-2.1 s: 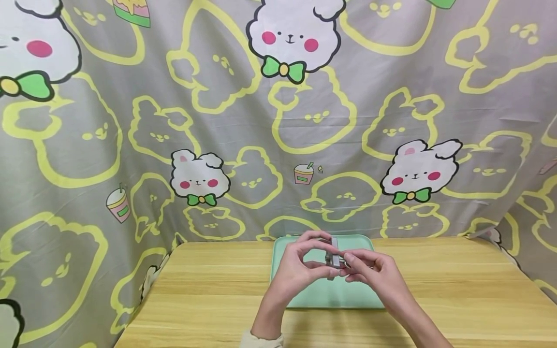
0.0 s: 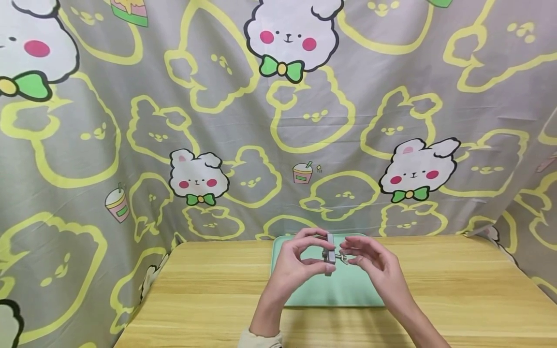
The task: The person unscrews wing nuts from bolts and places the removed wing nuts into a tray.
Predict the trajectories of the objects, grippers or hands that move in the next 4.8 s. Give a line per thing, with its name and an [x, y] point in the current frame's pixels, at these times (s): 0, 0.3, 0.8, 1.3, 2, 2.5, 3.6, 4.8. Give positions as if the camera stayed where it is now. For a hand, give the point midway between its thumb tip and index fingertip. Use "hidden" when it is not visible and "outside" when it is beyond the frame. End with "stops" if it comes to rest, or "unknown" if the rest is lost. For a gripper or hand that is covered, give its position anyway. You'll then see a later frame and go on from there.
right hand: [352, 248] [345, 254] [344, 260] [343, 263] [344, 267] [342, 267] [345, 254] [343, 257]

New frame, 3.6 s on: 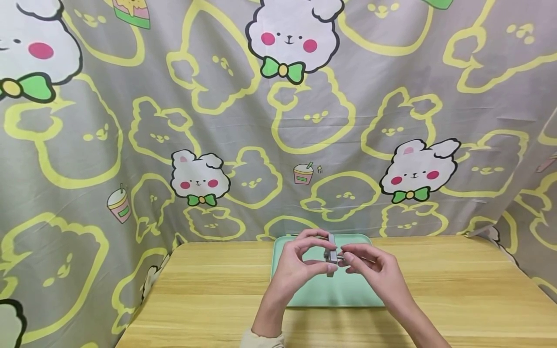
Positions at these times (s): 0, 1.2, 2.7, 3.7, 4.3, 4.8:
right hand: [346, 254] [344, 257] [344, 267] [345, 253] [345, 257] [344, 258]

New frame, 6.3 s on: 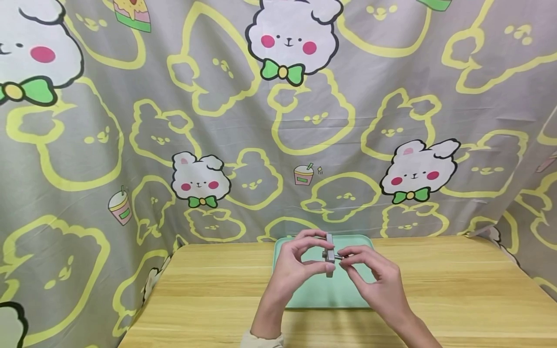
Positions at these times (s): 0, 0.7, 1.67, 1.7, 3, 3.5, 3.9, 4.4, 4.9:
right hand: [344, 270] [344, 268] [348, 254] [348, 254] [345, 261] [344, 266] [344, 270] [345, 261] [345, 255]

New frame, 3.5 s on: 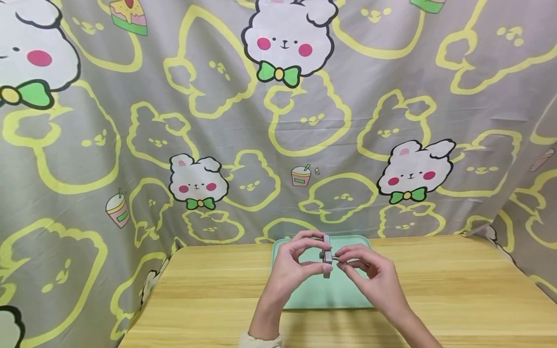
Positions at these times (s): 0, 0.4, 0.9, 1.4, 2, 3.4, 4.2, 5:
right hand: [341, 266] [341, 270] [342, 261] [343, 255] [342, 259] [341, 270] [339, 258] [343, 261]

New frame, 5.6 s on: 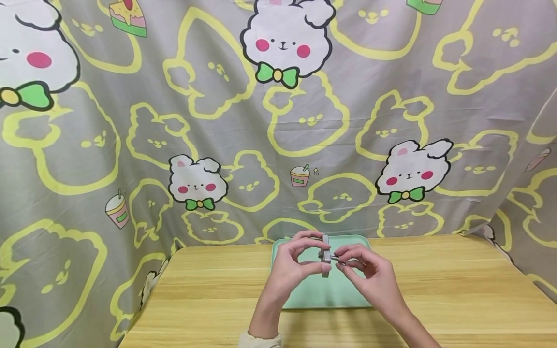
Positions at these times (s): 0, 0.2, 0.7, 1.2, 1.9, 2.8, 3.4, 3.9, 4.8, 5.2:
right hand: [341, 268] [341, 270] [338, 267] [345, 252] [342, 258] [342, 268] [340, 259] [340, 254] [341, 258] [341, 262]

